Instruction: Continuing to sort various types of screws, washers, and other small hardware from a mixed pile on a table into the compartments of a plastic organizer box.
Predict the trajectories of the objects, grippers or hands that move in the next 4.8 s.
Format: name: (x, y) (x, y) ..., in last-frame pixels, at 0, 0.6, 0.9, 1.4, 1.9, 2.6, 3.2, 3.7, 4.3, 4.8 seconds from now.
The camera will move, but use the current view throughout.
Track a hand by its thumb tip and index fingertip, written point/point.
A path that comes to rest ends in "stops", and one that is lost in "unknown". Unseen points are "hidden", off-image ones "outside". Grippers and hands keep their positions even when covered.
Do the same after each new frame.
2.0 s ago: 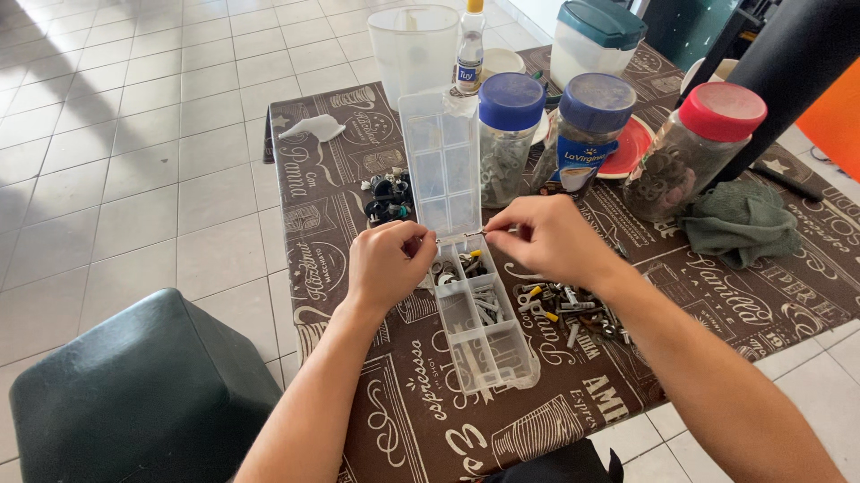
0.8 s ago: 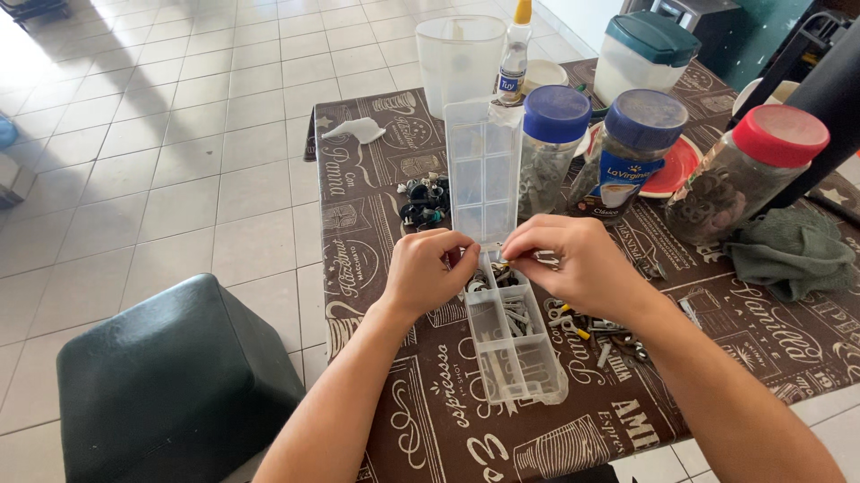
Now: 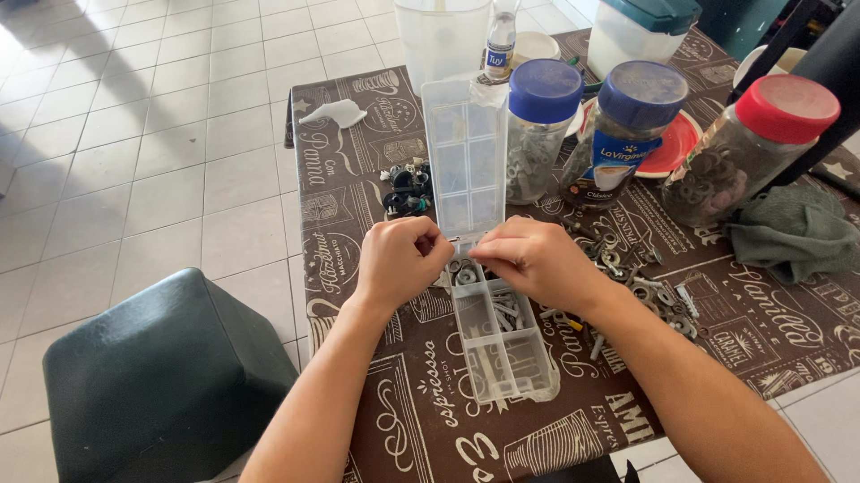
small metal washer: hidden hidden hidden (596, 230) (550, 230) (486, 244) hidden hidden hidden hidden
left hand: (437, 240)/(438, 249) (442, 242)/(442, 253) (445, 244)/(443, 255) (451, 247)/(451, 259) (460, 243)/(459, 253) stops
right hand: (483, 255)/(477, 260) (589, 218)/(582, 217) (609, 230)/(604, 228) (604, 234)/(602, 233) (549, 236)/(559, 229) (492, 248)/(492, 239) (571, 209)/(565, 206) (560, 251)/(554, 245) (582, 221)/(573, 220) (590, 224)/(577, 223)

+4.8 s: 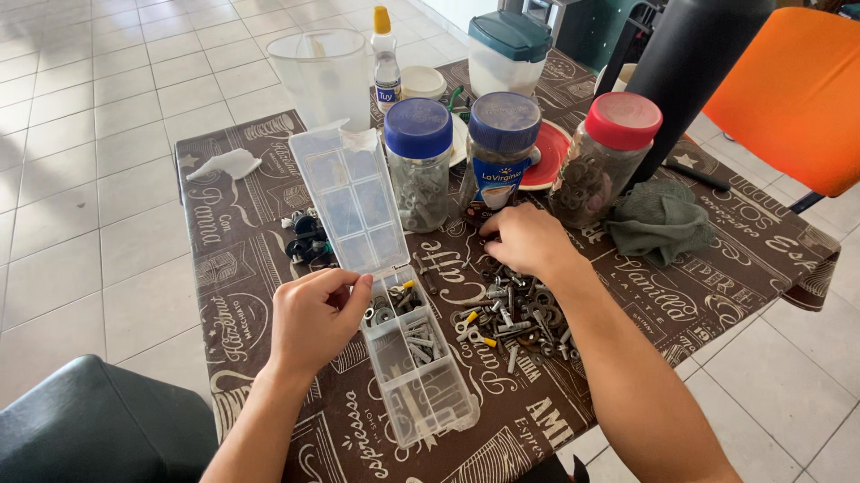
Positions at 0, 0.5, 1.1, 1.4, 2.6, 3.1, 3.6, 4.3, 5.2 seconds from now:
small metal nut: hidden (479, 247) (469, 216) (468, 223) (406, 304) (397, 305) (397, 299) (398, 296) (400, 289)
left hand: (365, 278)/(364, 291) (363, 278)/(361, 291) (363, 277)/(364, 287) (364, 276)/(365, 286) (408, 308)/(405, 312) (400, 311)/(396, 310) (402, 299)/(399, 308) (402, 298)/(400, 306) (397, 292)/(395, 292)
right hand: (493, 239)/(483, 240) (482, 252)/(480, 252) (463, 226)/(464, 206) (455, 235)/(463, 216) (404, 321)/(412, 308) (399, 311)/(398, 307) (399, 308)/(397, 301) (399, 308)/(398, 299) (401, 294)/(401, 290)

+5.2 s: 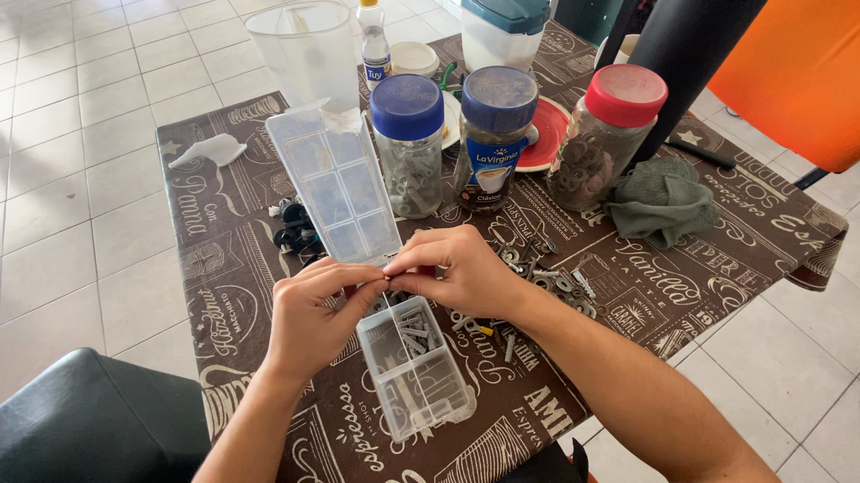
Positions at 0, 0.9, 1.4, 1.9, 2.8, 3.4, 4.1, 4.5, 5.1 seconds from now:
small metal nut: (387, 278) (401, 306) (383, 321) (379, 327) (373, 339) stops
short dark screw: hidden hidden hidden hidden (457, 245) (403, 249) (391, 253) (393, 251) hidden
left hand: (384, 281)/(382, 281) (362, 263)/(361, 261) (358, 261)/(360, 265) (359, 262)/(361, 265) (361, 263)/(363, 271) (361, 261)/(363, 270) (363, 261)/(364, 272) (356, 261)/(359, 267) (355, 262)/(356, 269)
right hand: (388, 283)/(387, 279) (393, 311)/(401, 310) (382, 323)/(383, 325) (392, 283)/(388, 284) (461, 252)/(462, 247) (409, 261)/(401, 240) (404, 264)/(395, 244) (404, 258)/(399, 251) (473, 239)/(477, 227)

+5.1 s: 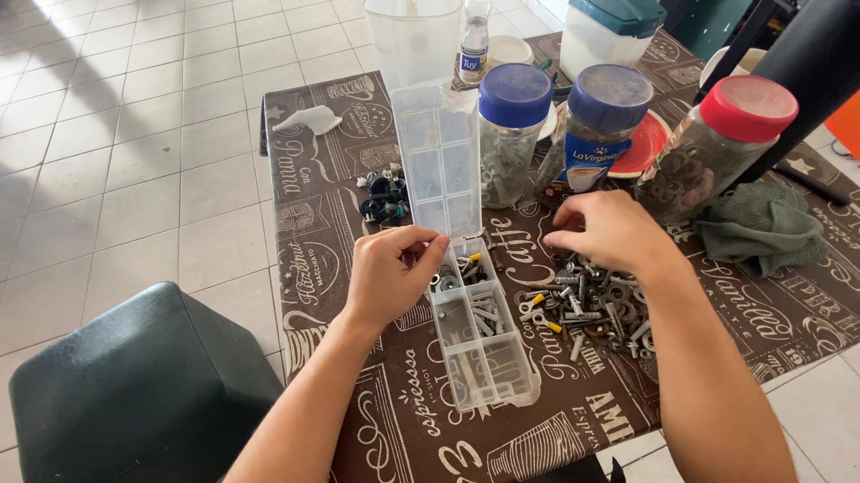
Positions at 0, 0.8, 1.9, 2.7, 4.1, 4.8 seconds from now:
glass jar with red lid: (711, 150) (711, 150) (711, 150) (711, 150) (703, 159) (654, 169)
left hand: (441, 240)/(441, 247) (442, 241)/(441, 248) (445, 254)/(447, 249) (444, 265)/(450, 262) (439, 254)/(439, 260) (441, 254)/(442, 259)
right hand: (553, 238)/(556, 227) (550, 251)/(547, 252) (485, 247)/(482, 249) (482, 255)/(484, 254) (668, 176)/(736, 157) (631, 201)/(682, 160)

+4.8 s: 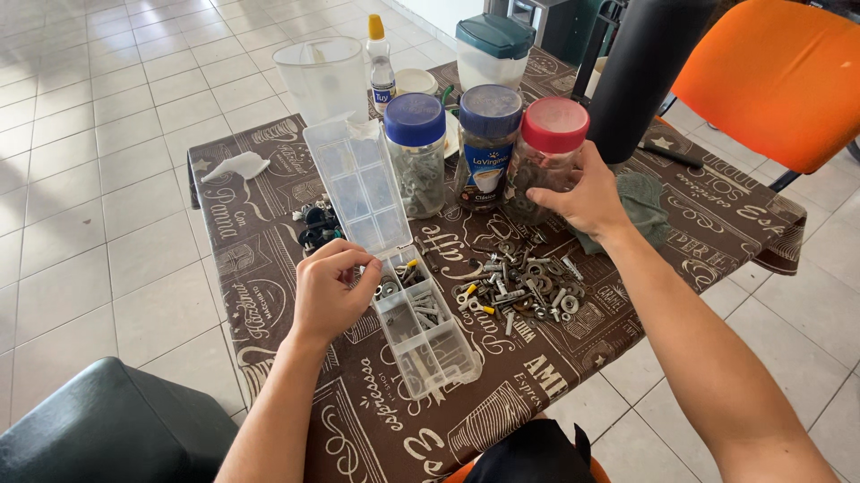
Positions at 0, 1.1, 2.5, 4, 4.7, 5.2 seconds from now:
glass jar with red lid: (543, 161) (530, 158) (523, 166) stops
tall black thermos: (645, 60) (645, 60) (645, 106) (614, 129) stops
left hand: (377, 263)/(379, 267) (378, 268)/(379, 274) (369, 267)/(371, 277) (378, 265)/(378, 271) (371, 261)/(371, 268) (357, 260)/(355, 267)
right hand: (530, 190)/(562, 150) (520, 189)/(543, 143) (594, 168)/(660, 119) (597, 288)/(590, 276) (470, 280)/(465, 275) (393, 256)/(382, 249)

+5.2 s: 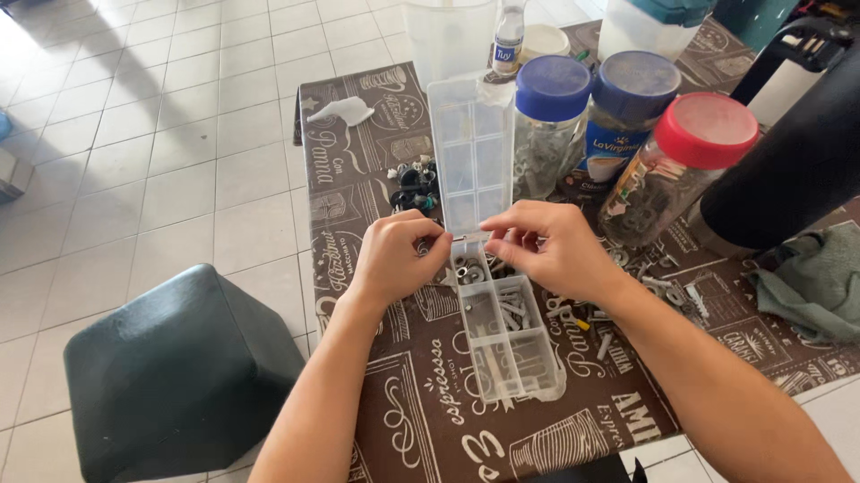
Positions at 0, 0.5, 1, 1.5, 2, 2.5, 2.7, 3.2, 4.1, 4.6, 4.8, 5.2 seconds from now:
small dark bolt: (454, 237) (461, 237) (462, 238) (463, 238) (463, 237) (460, 236) (457, 238) (457, 236) (510, 265) (503, 256) stops
left hand: (447, 237)/(443, 244) (455, 241)/(454, 249) (456, 243)/(456, 249) (457, 241)/(458, 249) (456, 241)/(457, 250) (452, 236)/(451, 245) (445, 236)/(445, 247) (446, 235)/(446, 245) (502, 268)/(503, 269) (497, 262)/(492, 267) stops
right hand: (489, 244)/(479, 234) (566, 255)/(569, 256) (553, 254)/(552, 251) (563, 298)/(553, 299) (566, 297)/(550, 294) (533, 260)/(532, 263) (510, 245)/(507, 243) (537, 210)/(534, 208) (621, 284)/(606, 280) (612, 308)/(605, 306) (610, 316)/(610, 309) (608, 302)/(611, 302)

